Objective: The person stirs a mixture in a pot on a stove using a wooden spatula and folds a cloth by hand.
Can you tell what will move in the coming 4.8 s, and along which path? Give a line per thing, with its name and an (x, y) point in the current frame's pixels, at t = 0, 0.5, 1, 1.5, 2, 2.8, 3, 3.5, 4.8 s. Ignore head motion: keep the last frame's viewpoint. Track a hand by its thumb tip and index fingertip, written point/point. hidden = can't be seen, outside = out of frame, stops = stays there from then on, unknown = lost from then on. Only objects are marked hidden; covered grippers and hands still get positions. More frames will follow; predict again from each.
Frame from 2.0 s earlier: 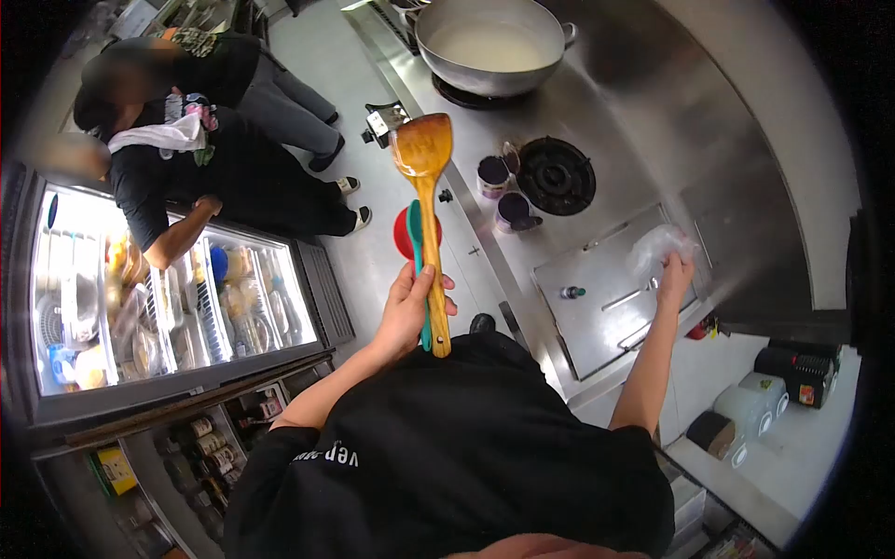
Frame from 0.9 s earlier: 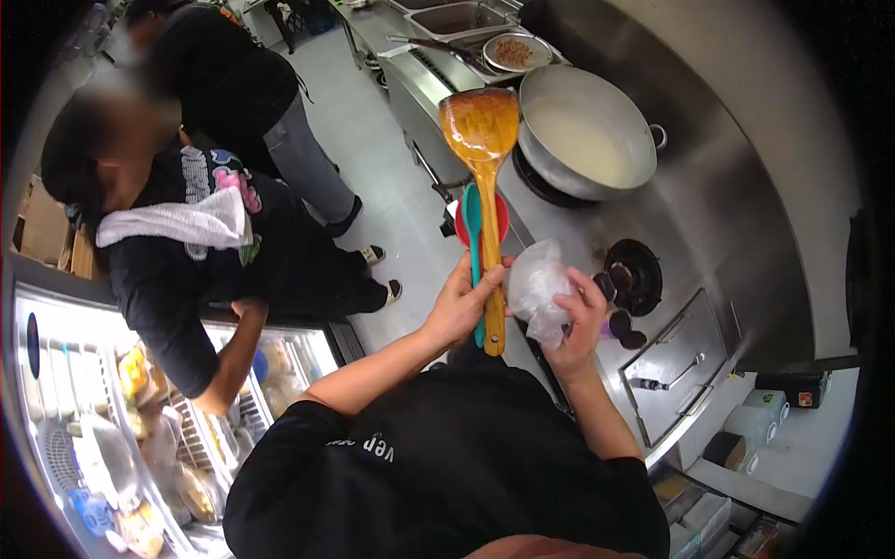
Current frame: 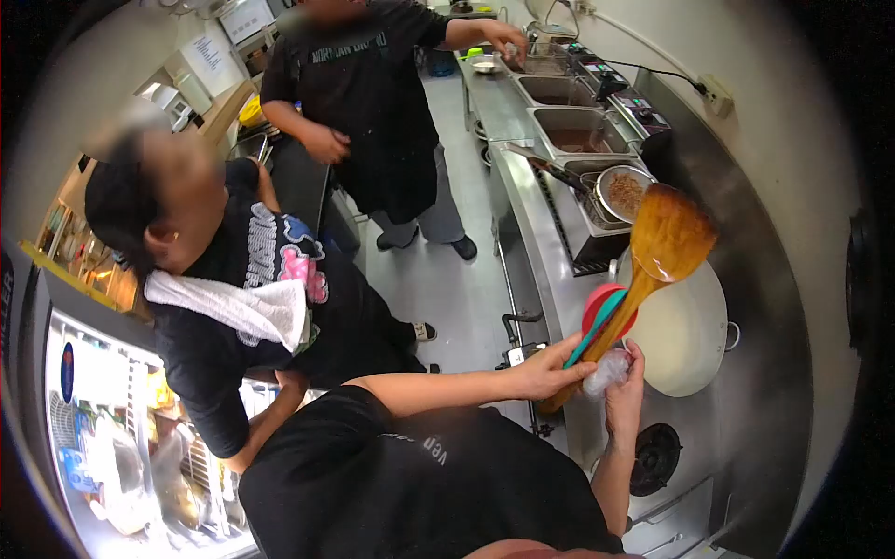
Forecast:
wooden spatula: (640, 286) (679, 331) (658, 296) (669, 267) (621, 177) (638, 207) (642, 200) (643, 149) (495, 32)
teal spoon and red measuring cup: (604, 313) (645, 343) (626, 311) (632, 275) (590, 188) (604, 214) (611, 207) (614, 153) (485, 40)
clear plastic bag: (608, 372) (617, 402) (609, 386) (622, 363) (559, 346) (575, 375) (579, 371) (590, 307) (575, 249)
left hand: (596, 365)/(606, 336) (620, 391)/(628, 368) (610, 362)/(616, 340) (614, 312)/(617, 304) (579, 226)/(586, 218) (586, 253)/(587, 248) (593, 243)/(595, 239) (594, 176)/(600, 176) (493, 58)/(495, 60)
right hand: (605, 374)/(621, 349) (614, 404)/(621, 393) (593, 392)/(624, 372) (631, 381)/(635, 369) (587, 348)/(580, 344) (601, 374)/(595, 372) (604, 371)/(599, 367) (613, 311)/(610, 304) (596, 252)/(593, 247)

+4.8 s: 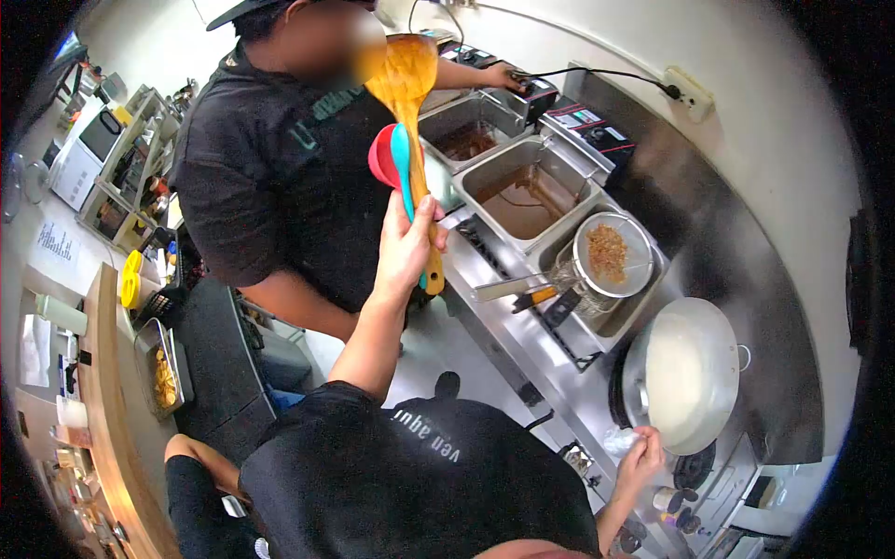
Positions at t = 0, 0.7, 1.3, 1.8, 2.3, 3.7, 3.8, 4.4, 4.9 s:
wooden spatula: (411, 133) (377, 114) (557, 232) (598, 243) (627, 257) (603, 274) (594, 264) (418, 156) (287, 121)
teal spoon and red measuring cup: (397, 159) (362, 135) (515, 253) (557, 262) (595, 270) (569, 286) (560, 279) (398, 178) (277, 126)
clear plastic bag: (621, 442) (588, 389) (605, 384) (633, 398) (621, 409) (606, 384) (614, 387) (647, 341) (579, 239)
left hand: (429, 198)/(430, 195) (381, 170)/(386, 164) (501, 302)/(504, 295) (545, 313)/(547, 309) (586, 318)/(587, 311) (564, 342)/(562, 327) (556, 337)/(554, 322) (423, 224)/(419, 219) (301, 147)/(302, 148)
right hand: (645, 441)/(639, 433) (617, 388)/(609, 379) (633, 381)/(626, 373) (658, 398)/(655, 389) (621, 400)/(635, 400) (586, 378)/(609, 382) (599, 375)/(612, 386) (639, 332)/(647, 335) (567, 230)/(580, 213)

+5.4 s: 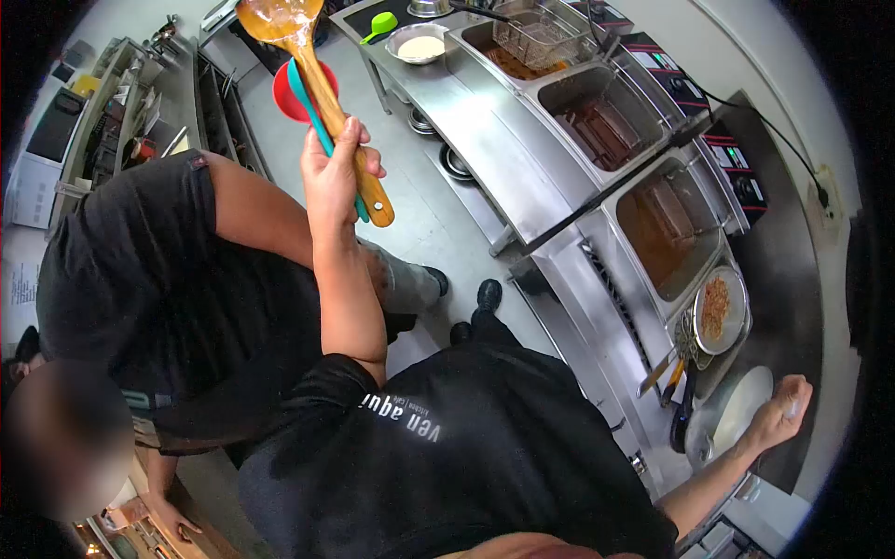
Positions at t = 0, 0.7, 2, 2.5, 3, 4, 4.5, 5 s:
wooden spatula: (310, 73) outside (175, 48) (156, 53) (176, 17) outside outside outside
teal spoon and red measuring cup: (299, 94) outside (175, 55) (156, 57) (174, 22) outside outside outside
clear plastic bag: (792, 407) hidden hidden outside outside hidden hidden hidden
left hand: (353, 119)/(351, 121) outside (189, 55)/(189, 59) (169, 55)/(168, 58) (182, 22)/(182, 24) outside outside outside
right hand: (794, 385)/(784, 387) (827, 238)/(823, 227) outside outside outside outside outside outside

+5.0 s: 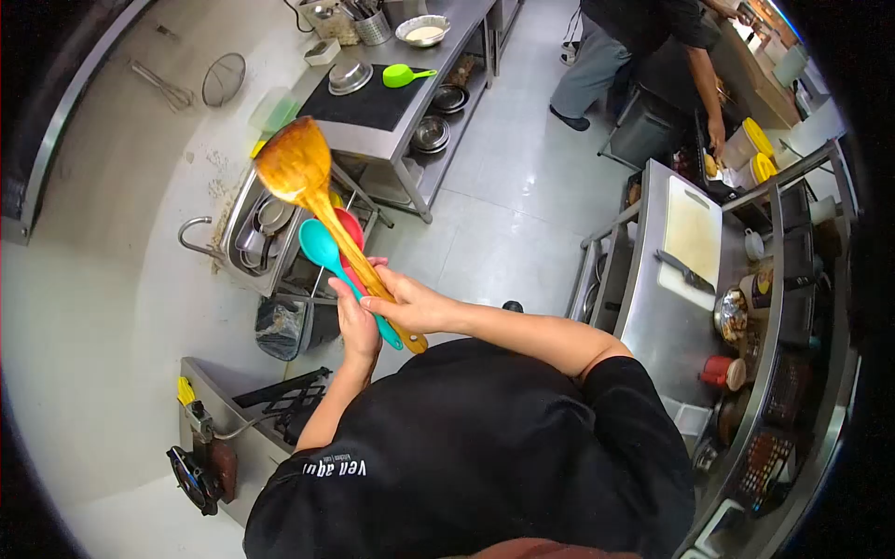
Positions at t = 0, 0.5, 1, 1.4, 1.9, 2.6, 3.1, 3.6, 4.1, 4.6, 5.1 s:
wooden spatula: (326, 214) (468, 155) (528, 107) (600, 131) (584, 124) (565, 116) (547, 121) (552, 132) (555, 111) (587, 81) (616, 53)
teal spoon and red measuring cup: (329, 246) (478, 176) (540, 133) (599, 145) (588, 133) (567, 121) (546, 124) (550, 134) (554, 114) (585, 85) (615, 59)
shallow steel bowl: (449, 98) (449, 98) (449, 98) (449, 98) (449, 98) (449, 98) (449, 98) (451, 100) (451, 84) (561, 87) (603, 43)
left hand: (331, 278)/(372, 259) (509, 201)/(507, 208) (559, 178)/(555, 179) (540, 137)/(538, 136) (551, 84)/(549, 84) (488, 100)/(476, 97) (470, 104)/(465, 99) (463, 107)/(457, 106) (452, 75)/(451, 79) (547, 89)/(549, 91) (598, 40)/(608, 42)
right hand: (363, 306)/(361, 283) (516, 224)/(501, 218) (563, 168)/(559, 170) (602, 160)/(603, 161) (591, 140)/(590, 141) (569, 123)/(571, 127) (545, 123)/(546, 127) (549, 133)/(551, 137) (554, 115)/(555, 119) (586, 83)/(587, 95) (617, 68)/(617, 71)

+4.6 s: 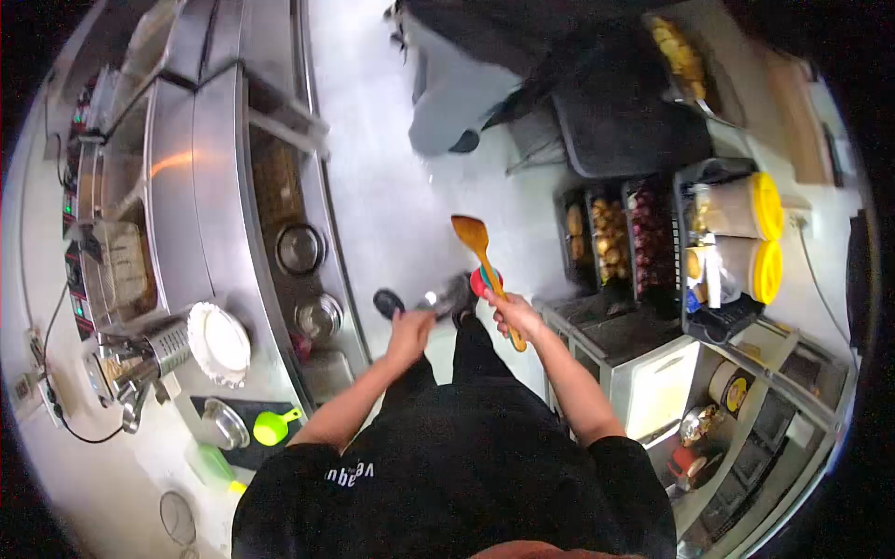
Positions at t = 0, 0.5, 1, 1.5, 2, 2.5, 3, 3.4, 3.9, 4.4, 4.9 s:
wooden spatula: (484, 263) (543, 255) (518, 247) (365, 163) (254, 38) outside outside outside hidden hidden hidden
teal spoon and red measuring cup: (484, 282) (543, 277) (529, 277) (386, 190) (269, 50) outside outside outside outside outside hidden
shallow steel bowl: (446, 296) (521, 341) (495, 326) (370, 250) (239, 93) outside outside outside outside hidden hidden
left hand: (429, 322)/(432, 318) (515, 404)/(536, 390) unknown
right hand: (487, 291)/(495, 306) (551, 320)/(549, 311) (553, 328)/(552, 314) (439, 246)/(436, 234) (291, 86)/(294, 80) outside outside outside outside unknown

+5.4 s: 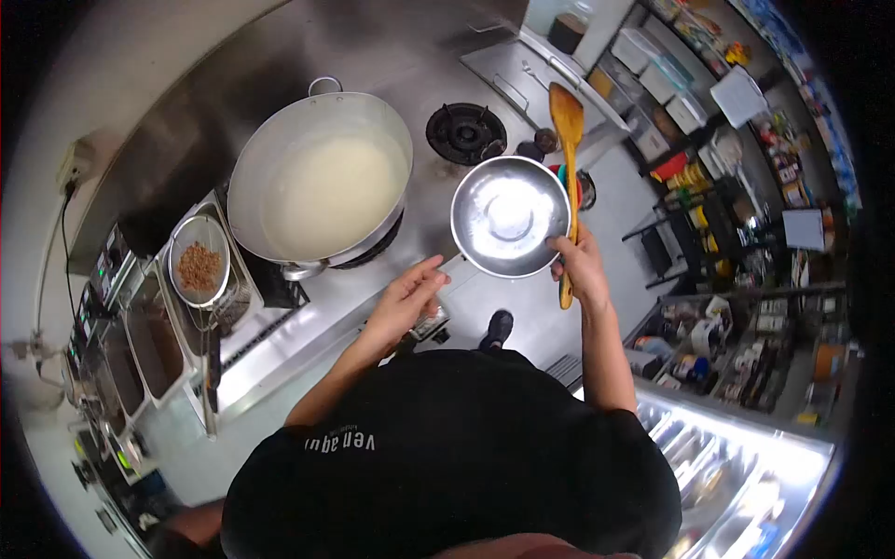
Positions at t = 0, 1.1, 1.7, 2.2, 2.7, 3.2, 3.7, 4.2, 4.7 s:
wooden spatula: (571, 168) (652, 116) (658, 85) (599, 50) (514, 47) (512, 44) (530, 45) (537, 39) (601, 35)
teal spoon and red measuring cup: (564, 182) (683, 121) (676, 76) (649, 29) (594, 21) (608, 15) (627, 13) (650, 22) (752, 60)
shallow steel bowl: (510, 217) (540, 75) (524, 57) (506, 66) (499, 61) stops
left hand: (437, 278)/(438, 262) (552, 98)/(543, 94) (539, 69)/(536, 70) (525, 82)/(518, 86) (584, 106)/(573, 108) (771, 81)/(768, 64) (757, 56)/(756, 42) (790, 88)/(796, 81) (818, 148)/(826, 139)
right hand: (552, 241)/(553, 226) (663, 162)/(657, 160) (668, 117)/(667, 116) (618, 74)/(617, 73) (534, 69)/(530, 67) (533, 63)/(529, 60) (550, 65)/(546, 64) (551, 60)/(547, 62) (604, 50)/(599, 53)

